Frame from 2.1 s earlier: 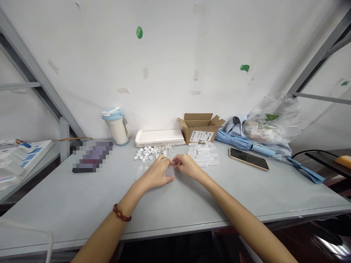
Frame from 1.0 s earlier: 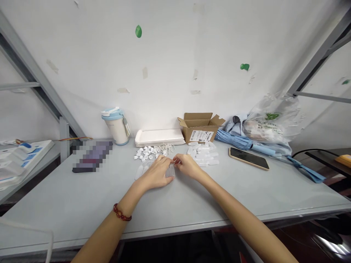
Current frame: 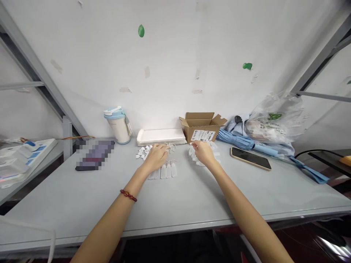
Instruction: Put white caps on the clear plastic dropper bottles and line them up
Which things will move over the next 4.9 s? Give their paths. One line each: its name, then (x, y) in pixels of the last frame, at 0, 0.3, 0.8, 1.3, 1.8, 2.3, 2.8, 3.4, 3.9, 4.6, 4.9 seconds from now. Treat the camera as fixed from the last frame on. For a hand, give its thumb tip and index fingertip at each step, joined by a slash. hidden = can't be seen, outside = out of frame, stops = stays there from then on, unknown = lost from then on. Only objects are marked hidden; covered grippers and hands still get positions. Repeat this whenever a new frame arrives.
clear plastic dropper bottle: hidden hidden (190, 151) (187, 150) (173, 154) stops
small white dropper cap: hidden hidden hidden (164, 145) (169, 152) (170, 152) (171, 152) (172, 152) (171, 149) (173, 146) hidden
left hand: (166, 151)/(170, 148) (169, 153)/(172, 152) (170, 154)/(172, 156) (163, 147)/(167, 146) (170, 153)/(169, 152) (171, 154)/(171, 154) (173, 154)/(172, 154) (174, 156)/(175, 154) (171, 154)/(170, 149) (171, 156)/(176, 150) (176, 162)/(179, 150)
right hand: (197, 148)/(191, 146) (197, 148)/(192, 146) (192, 151)/(186, 151) (191, 152)/(184, 149) (175, 157)/(174, 153) (171, 160)/(170, 152) (171, 161)/(170, 152) (169, 162)/(171, 151) (172, 159)/(169, 150) (173, 153)/(175, 151) (174, 153)/(174, 152)

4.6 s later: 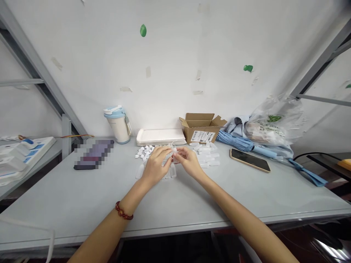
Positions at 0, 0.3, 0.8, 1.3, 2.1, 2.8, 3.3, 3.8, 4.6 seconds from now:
clear plastic dropper bottle: (174, 154) (174, 156) (176, 162) (178, 168) stops
small white dropper cap: (173, 147) hidden hidden hidden hidden hidden hidden hidden (177, 163)
left hand: (171, 156)/(175, 151) (176, 162)/(179, 151) (177, 167)/(179, 156) (179, 174)/(179, 162) (178, 176)/(179, 164) (178, 177)/(180, 165) (178, 176)/(180, 164) (179, 177)/(181, 164) (166, 153)/(173, 152)
right hand: (173, 153)/(175, 151) (173, 154)/(174, 153) (177, 157)/(177, 161) (180, 162)/(183, 170) (182, 164)/(181, 172) (182, 164)/(181, 172) (182, 164)/(180, 172) (182, 163)/(181, 171) (200, 149)/(194, 146)

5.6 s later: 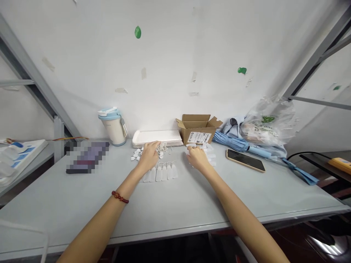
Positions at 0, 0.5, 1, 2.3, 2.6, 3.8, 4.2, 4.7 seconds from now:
clear plastic dropper bottle: (188, 151) (185, 150) (185, 150) (174, 150) (174, 151) (173, 151) (172, 152) (174, 153)
small white dropper cap: hidden hidden (159, 145) (167, 148) (167, 148) (168, 148) (169, 149) (173, 146)
left hand: (154, 152)/(161, 142) (155, 152)/(162, 143) (155, 151)/(161, 141) (163, 154)/(170, 146) (163, 154)/(170, 146) (163, 154)/(170, 147) (165, 157)/(172, 151) (171, 156)/(173, 150)
right hand: (190, 155)/(189, 151) (185, 152)/(185, 149) (184, 152)/(183, 148) (176, 154)/(172, 145) (176, 154)/(172, 145) (176, 154)/(172, 145) (174, 154)/(171, 149) (174, 152)/(171, 149)

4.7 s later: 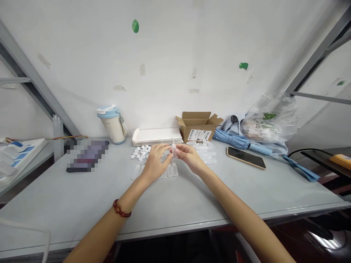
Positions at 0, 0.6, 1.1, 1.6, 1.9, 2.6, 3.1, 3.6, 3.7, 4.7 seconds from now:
clear plastic dropper bottle: (174, 151) (175, 155) (179, 162) (180, 165) (180, 167) stops
small white dropper cap: (174, 144) (173, 148) hidden hidden hidden hidden hidden hidden hidden (178, 162)
left hand: (171, 154)/(173, 148) (177, 161)/(176, 149) (180, 167)/(182, 157) (181, 172)/(182, 161) (180, 172)/(182, 160) (181, 175)/(182, 160) (180, 175)/(181, 161) (180, 174)/(182, 161) (182, 173)/(182, 161) (153, 148)/(158, 137)
right hand: (175, 150)/(171, 147) (175, 151)/(172, 156) (179, 159)/(180, 164) (181, 164)/(185, 170) (183, 164)/(184, 170) (183, 164)/(184, 170) (183, 164)/(184, 171) (182, 164)/(184, 171) (182, 165)/(184, 171) (196, 153)/(191, 151)

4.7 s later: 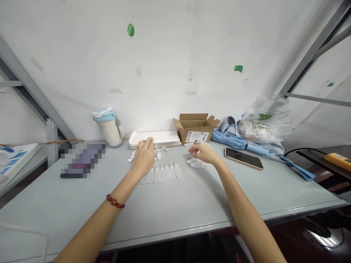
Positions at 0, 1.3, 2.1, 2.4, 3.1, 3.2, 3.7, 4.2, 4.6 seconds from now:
clear plastic dropper bottle: (191, 151) (172, 156) (169, 154) (169, 154) (175, 157) (175, 157) (181, 165) (183, 170) (182, 170)
left hand: (150, 151)/(156, 139) (170, 155)/(169, 152) (168, 152)/(168, 151) (169, 153)/(169, 152) (178, 163)/(175, 150) (178, 163)/(175, 150) (183, 170)/(184, 158) (185, 174)/(186, 164) (183, 175)/(185, 163)
right hand: (195, 155)/(189, 153) (173, 161)/(168, 153) (170, 158)/(168, 152) (170, 158)/(168, 152) (176, 155)/(171, 152) (177, 156)/(170, 153) (182, 159)/(181, 161) (185, 165)/(182, 159) (186, 166)/(180, 160)

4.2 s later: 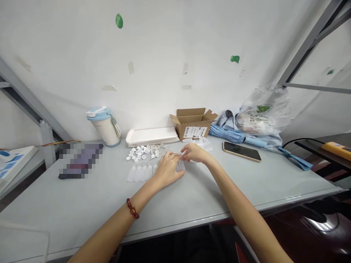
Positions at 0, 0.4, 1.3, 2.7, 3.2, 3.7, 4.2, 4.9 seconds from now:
clear plastic dropper bottle: hidden hidden hidden (192, 156) (187, 152) (184, 152) (182, 152) (166, 156)
small white dropper cap: hidden hidden hidden hidden hidden hidden (147, 148) (163, 151)
left hand: (183, 170)/(184, 160) (181, 170)/(183, 158) (181, 171)/(183, 160) (146, 154)/(154, 148) (143, 154)/(154, 143) (144, 155)/(153, 146) (144, 152)/(152, 149) (162, 152)/(165, 151)
right hand: (183, 160)/(180, 155) (184, 162)/(178, 156) (183, 162)/(178, 156) (197, 160)/(192, 155) (190, 156)/(188, 152) (186, 156)/(183, 153) (183, 154)/(181, 152) (166, 161)/(164, 158)

